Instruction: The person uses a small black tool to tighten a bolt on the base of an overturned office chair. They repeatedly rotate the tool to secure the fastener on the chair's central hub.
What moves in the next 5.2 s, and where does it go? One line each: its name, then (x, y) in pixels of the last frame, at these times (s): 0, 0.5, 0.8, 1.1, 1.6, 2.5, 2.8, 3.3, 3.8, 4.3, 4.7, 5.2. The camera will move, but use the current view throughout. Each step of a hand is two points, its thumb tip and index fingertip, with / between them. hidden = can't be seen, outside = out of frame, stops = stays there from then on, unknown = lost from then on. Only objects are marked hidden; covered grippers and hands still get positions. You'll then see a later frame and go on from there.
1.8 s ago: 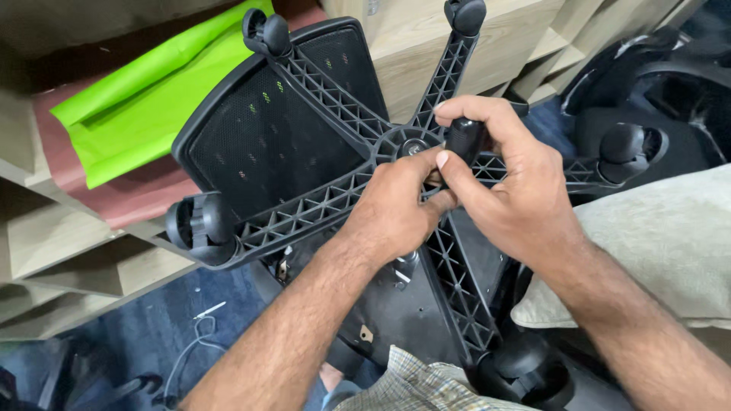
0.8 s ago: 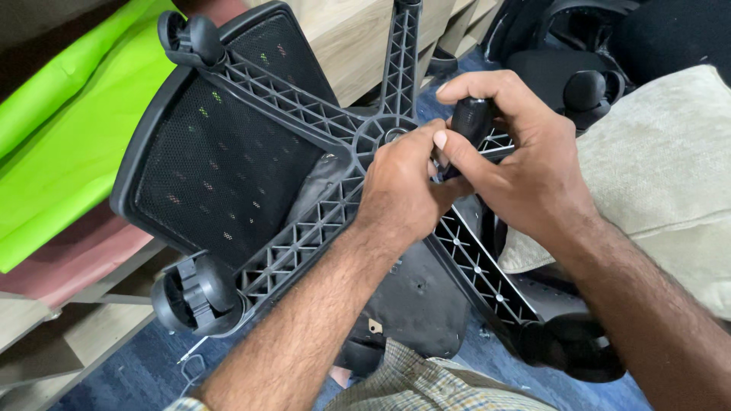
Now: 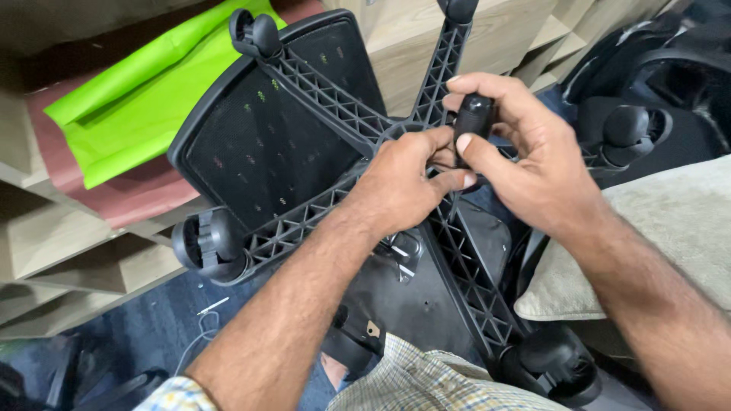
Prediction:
black-handled screwdriver: (469, 135) (479, 133) (482, 110) (476, 111) (450, 140) (438, 136) (435, 135) (437, 138) (434, 141) (439, 139) (451, 119) (449, 130)
black office chair with five-spoke wheeled base: (409, 151) (409, 153) (412, 159) (413, 162) (411, 149) (405, 150) (396, 151) (388, 152) (393, 153) (402, 151) (405, 163) (409, 153)
left hand: (474, 180)/(469, 152) (468, 180)/(462, 153) (475, 169)/(467, 138) (468, 172)/(454, 141) (451, 187)/(442, 159) (443, 188)/(430, 161) (441, 193)/(438, 163) (440, 188)/(442, 163) (431, 195)/(443, 163) (436, 192)/(444, 160) (442, 178)/(443, 158) (446, 180)/(438, 156)
right hand: (465, 142)/(459, 87) (470, 135)/(467, 78) (473, 128)/(491, 61) (466, 128)/(482, 61) (430, 156)/(440, 96) (419, 152)/(428, 86) (418, 147)/(423, 85) (417, 144)/(427, 86) (415, 153)/(431, 87) (424, 159)/(435, 85) (443, 139)/(465, 62) (444, 150)/(448, 76)

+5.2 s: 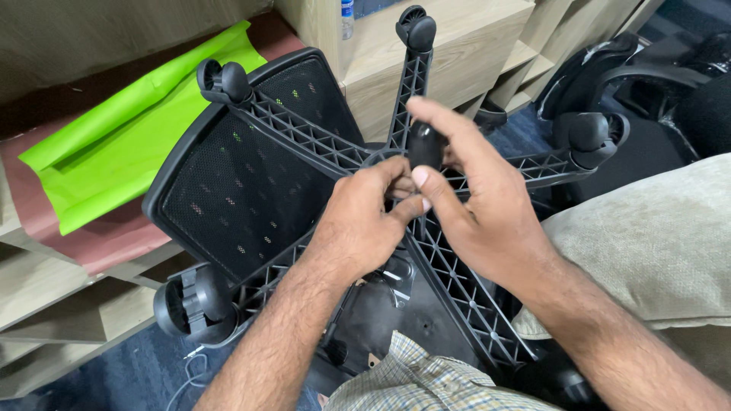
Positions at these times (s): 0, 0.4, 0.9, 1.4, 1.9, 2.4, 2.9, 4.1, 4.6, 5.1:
black-handled screwdriver: (425, 154) (424, 154) (447, 152) (443, 154) (438, 147) (427, 155) (439, 145) (466, 136) (458, 148) (439, 156)
black office chair with five-spoke wheeled base: (388, 178) (396, 177) (404, 178) (400, 179) (391, 174) (385, 173) (378, 168) (402, 171) (407, 175) (383, 176)
left hand: (427, 202)/(418, 178) (424, 202)/(419, 170) (436, 199)/(423, 178) (434, 193)/(411, 167) (433, 195)/(424, 165) (413, 219)/(424, 190) (427, 200)/(436, 158) (453, 194)/(434, 162) (448, 194)/(418, 173) (430, 208)/(413, 181)
right hand: (422, 174)/(418, 103) (409, 169)/(407, 117) (437, 160)/(429, 110) (426, 162)/(425, 115) (430, 157)/(417, 111) (411, 161)/(404, 110) (426, 148)/(424, 104) (452, 144)/(432, 96) (447, 151)/(429, 113) (412, 160)/(415, 123)

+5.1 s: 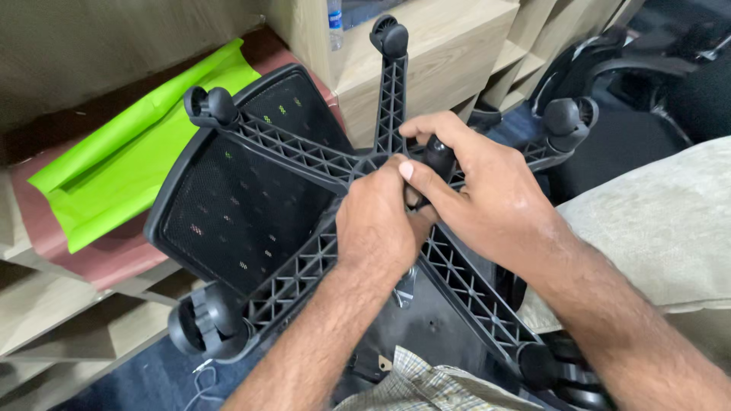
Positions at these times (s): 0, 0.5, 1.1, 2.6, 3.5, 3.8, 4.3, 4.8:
black-handled screwdriver: (435, 163) (446, 167) (455, 163) (440, 149) (433, 156) (421, 152) stops
left hand: (428, 212)/(411, 187) (442, 215)/(425, 198) (436, 212)/(440, 190) (440, 194)/(427, 176) (406, 202)/(412, 192) (413, 203)/(410, 191) (413, 198)/(415, 185) (409, 200)/(419, 180)
right hand: (409, 168)/(410, 132) (423, 166)/(425, 151) (423, 151)/(426, 132) (436, 167)/(447, 92) (424, 184)/(429, 103) (410, 175)/(414, 97) (408, 178)/(412, 97) (394, 168)/(412, 105)

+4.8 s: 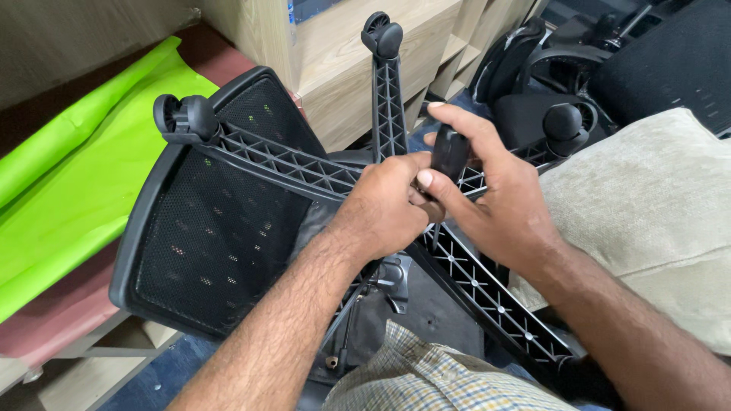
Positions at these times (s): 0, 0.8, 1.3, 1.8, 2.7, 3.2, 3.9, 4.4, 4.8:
black-handled screwdriver: (448, 161) (465, 168) (457, 160) (461, 163) (461, 165) (485, 137) (455, 159) stops
left hand: (436, 210)/(441, 186) (447, 214)/(436, 204) (446, 213)/(439, 191) (439, 216)/(432, 191) (442, 207)/(435, 187) (470, 186)/(460, 163) (439, 209)/(438, 188) (438, 199)/(427, 185) (441, 197)/(446, 169)
right hand: (424, 178)/(440, 109) (456, 202)/(480, 106) (431, 177)/(452, 110) (433, 179)/(455, 112) (432, 183)/(453, 117) (460, 148)/(502, 84) (439, 174)/(447, 115) (434, 180)/(447, 119) (440, 175)/(452, 119)

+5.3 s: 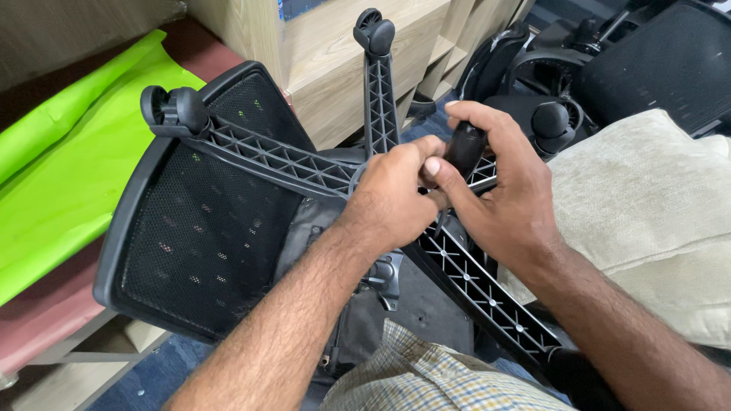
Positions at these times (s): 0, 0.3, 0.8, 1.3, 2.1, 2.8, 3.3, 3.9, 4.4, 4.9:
black-handled screwdriver: (463, 154) (463, 151) (458, 154) (462, 154) (452, 161) (456, 152) (478, 125) (460, 142) (462, 142) (470, 135)
left hand: (442, 196)/(447, 159) (453, 196)/(457, 160) (456, 192)/(457, 170) (443, 200)/(454, 176) (436, 201)/(442, 176) (448, 203)/(432, 176) (456, 173)/(459, 143) (440, 188)/(440, 147) (453, 190)/(445, 141) (457, 183)/(453, 139)
right hand: (436, 165)/(454, 110) (449, 163)/(456, 105) (452, 166)/(449, 106) (446, 166)/(453, 109) (427, 181)/(440, 118) (432, 178)/(456, 102) (454, 144)/(492, 70) (442, 161)/(455, 101) (438, 158)/(460, 80) (461, 145)/(476, 86)

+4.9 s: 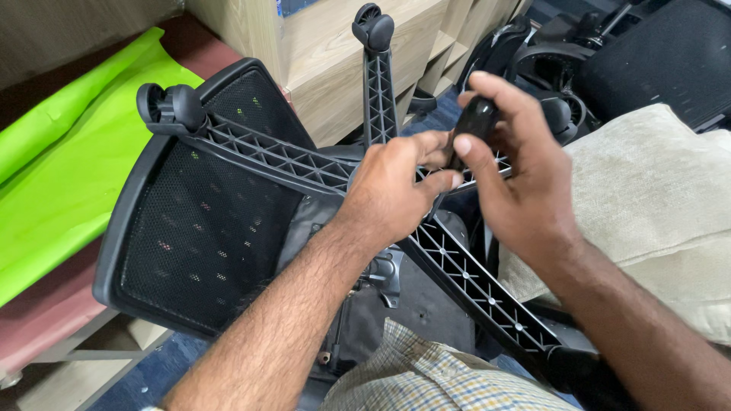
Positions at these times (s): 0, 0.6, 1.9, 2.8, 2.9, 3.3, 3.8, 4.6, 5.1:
black-handled screwdriver: (472, 131) (462, 134) (453, 133) stops
left hand: (458, 179)/(454, 135) (452, 182)/(433, 148) (456, 195)/(413, 203) (453, 196)/(436, 140) (451, 200)/(432, 148) (442, 197)/(432, 153) (447, 212)/(407, 205) (448, 210)/(417, 187) (442, 212)/(425, 181)
right hand: (462, 141)/(477, 81) (447, 159)/(468, 71) (445, 157)/(473, 73) (438, 156)/(461, 78) (440, 155)/(466, 69) (446, 148)/(460, 71) (449, 152)/(472, 69) (438, 159)/(482, 65) (430, 167)/(464, 75)

